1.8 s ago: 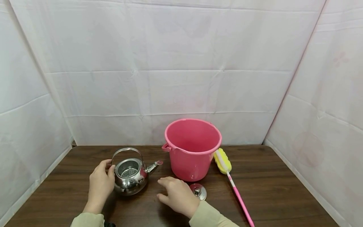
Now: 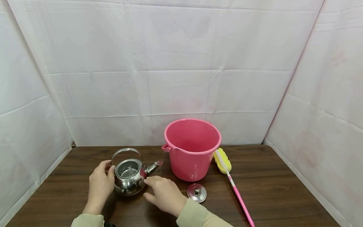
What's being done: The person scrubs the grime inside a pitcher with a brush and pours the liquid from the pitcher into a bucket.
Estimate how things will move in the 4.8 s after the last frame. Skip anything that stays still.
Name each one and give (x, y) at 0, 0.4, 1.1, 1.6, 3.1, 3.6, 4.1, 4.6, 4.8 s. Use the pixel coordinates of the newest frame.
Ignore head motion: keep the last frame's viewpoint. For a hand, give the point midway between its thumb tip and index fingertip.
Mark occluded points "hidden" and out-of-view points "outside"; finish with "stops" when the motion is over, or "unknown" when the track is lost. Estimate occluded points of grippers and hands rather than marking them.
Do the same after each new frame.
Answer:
right hand: (147, 184) (146, 183) (142, 183) (139, 183) (134, 181) stops

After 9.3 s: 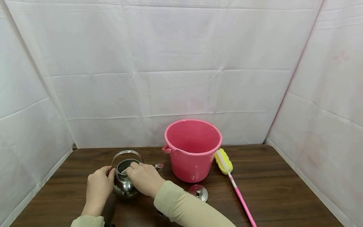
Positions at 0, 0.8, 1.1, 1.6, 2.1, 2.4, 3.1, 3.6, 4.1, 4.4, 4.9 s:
round metal tea strainer: (129, 169) (128, 168) (127, 168) (127, 168) (127, 169) (127, 169) (128, 171) (129, 172) (130, 173) (132, 173) (135, 174)
right hand: (134, 170) (135, 169) (134, 169) (134, 169) (134, 171) (134, 172) (135, 174) (136, 175) (136, 176) (139, 177) (141, 178)

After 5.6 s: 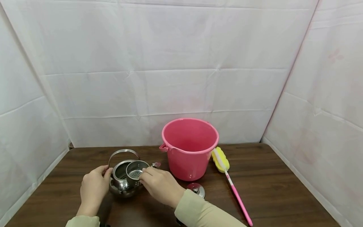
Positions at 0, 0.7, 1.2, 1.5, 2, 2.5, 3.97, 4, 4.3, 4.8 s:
round metal tea strainer: (138, 173) (143, 174) (146, 175) (148, 175) (151, 176) (155, 177) (162, 180) (162, 180) (163, 181) (164, 182)
right hand: (143, 177) (148, 177) (151, 179) (153, 179) (155, 180) (158, 182) (166, 185) (166, 185) (167, 186) (169, 187)

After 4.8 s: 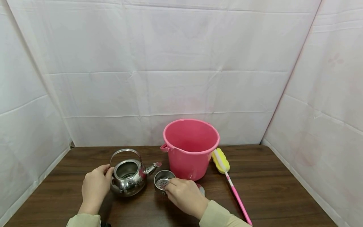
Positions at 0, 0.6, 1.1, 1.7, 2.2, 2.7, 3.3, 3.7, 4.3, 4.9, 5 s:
round metal tea strainer: (165, 182) (167, 183) (168, 186) (170, 188) stops
right hand: (169, 187) (171, 188) (172, 191) (175, 192) (175, 192) (175, 193) (176, 195) (176, 197) (171, 195) (177, 191) (178, 191)

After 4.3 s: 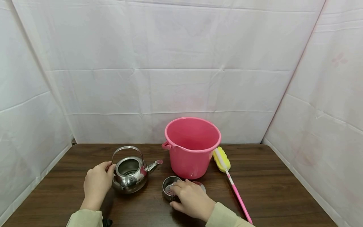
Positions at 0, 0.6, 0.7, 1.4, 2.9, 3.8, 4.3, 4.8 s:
right hand: (172, 192) (178, 189) (179, 188) (187, 188) (207, 182) (223, 183) (231, 187) (235, 192)

